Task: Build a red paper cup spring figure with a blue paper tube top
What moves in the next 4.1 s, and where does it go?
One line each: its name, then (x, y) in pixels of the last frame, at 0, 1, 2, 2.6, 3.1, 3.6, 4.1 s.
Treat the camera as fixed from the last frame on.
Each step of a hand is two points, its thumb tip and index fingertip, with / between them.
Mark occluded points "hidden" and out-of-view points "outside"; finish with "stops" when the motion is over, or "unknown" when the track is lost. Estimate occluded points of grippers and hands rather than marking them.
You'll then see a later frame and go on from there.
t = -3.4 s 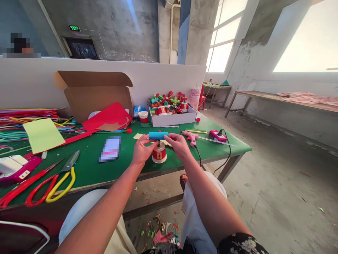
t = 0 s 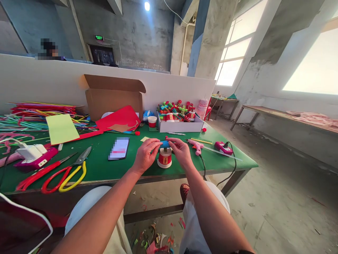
red paper cup spring figure with blue tube top: (165, 155) (165, 155) (165, 154) (167, 155) (169, 148) (157, 126) (152, 126)
left hand: (159, 145)/(163, 144) (160, 146)/(164, 144) (158, 145)/(161, 138) (146, 145)/(150, 144) (142, 144)/(147, 143) (134, 145)/(140, 145) (148, 165)/(157, 167)
right hand: (168, 141)/(166, 139) (168, 142)/(166, 140) (184, 133)/(172, 132) (165, 158)/(168, 149) (163, 152)/(168, 147) (153, 129)/(157, 124) (149, 130)/(153, 125)

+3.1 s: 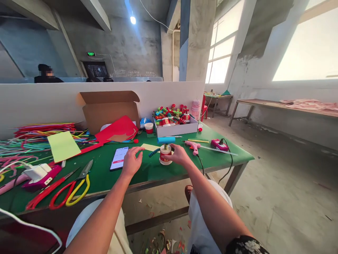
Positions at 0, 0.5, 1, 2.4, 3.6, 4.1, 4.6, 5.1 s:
red paper cup spring figure with blue tube top: (166, 152) (153, 132) (149, 133) (148, 134) hidden (158, 159) stops
left hand: (140, 151)/(145, 149) (132, 153)/(138, 152) (147, 170)/(156, 171) (153, 162)/(155, 166) unknown
right hand: (161, 156)/(166, 150) (150, 136)/(153, 130) (147, 137)/(150, 131) (157, 151)/(157, 155) (170, 141)/(169, 147) (176, 138)/(169, 143) (162, 143)/(159, 140) (160, 146)/(159, 142)

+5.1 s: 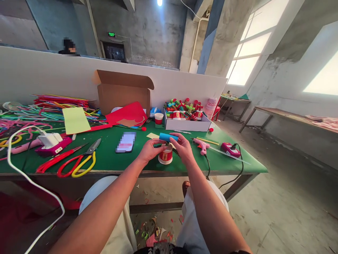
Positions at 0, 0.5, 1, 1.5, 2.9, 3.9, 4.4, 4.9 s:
left hand: (169, 146)/(167, 143) (169, 143)/(167, 142) (169, 143)/(166, 142) (169, 143)/(167, 142) (150, 133)/(150, 135) (154, 134)/(154, 136) (160, 141)/(159, 141) (160, 142)/(160, 143)

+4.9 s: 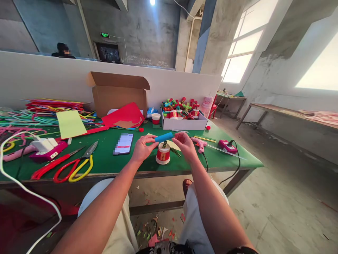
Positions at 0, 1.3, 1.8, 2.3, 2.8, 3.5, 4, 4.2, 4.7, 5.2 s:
left hand: (158, 143)/(157, 143) (161, 141)/(160, 140) (161, 142)/(161, 140) (161, 141)/(161, 139) (158, 138)/(158, 136) (154, 136)/(155, 137) (156, 142)/(156, 142) (155, 143)/(156, 144) (157, 141)/(155, 144) (160, 141)/(156, 144)
right hand: (171, 139)/(173, 137) (162, 144)/(161, 144) (162, 144)/(161, 144) (162, 144)/(162, 145) (164, 144)/(163, 142) (182, 133)/(178, 137) (171, 142)/(172, 143) (172, 145)/(171, 145) (171, 143)/(170, 144) (171, 142)/(170, 143)

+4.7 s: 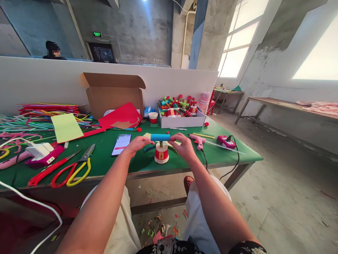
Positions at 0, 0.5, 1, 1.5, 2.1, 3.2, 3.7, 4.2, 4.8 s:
left hand: (155, 140)/(153, 144) (158, 140)/(154, 143) (140, 132)/(139, 134) (111, 138)/(110, 139) (138, 185)/(146, 185) (138, 148)/(127, 155) (165, 233)/(157, 236) unknown
right hand: (169, 141)/(168, 142) (169, 140)/(168, 141) (169, 140)/(169, 141) (169, 139)/(169, 141) (171, 139)/(169, 139) (181, 129)/(176, 134) (191, 129)/(187, 135) (191, 131)/(187, 136) (185, 139)/(185, 142)

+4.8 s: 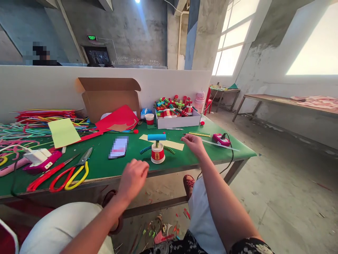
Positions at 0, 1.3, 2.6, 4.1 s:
red paper cup spring figure with blue tube top: (157, 150) (158, 149) (158, 149) (143, 124)
left hand: (149, 170)/(150, 171) (161, 153)/(157, 142) (161, 153)/(158, 143) (146, 125)/(143, 123)
right hand: (180, 138)/(180, 141) (168, 151)/(165, 149) (246, 137)/(244, 139) unknown

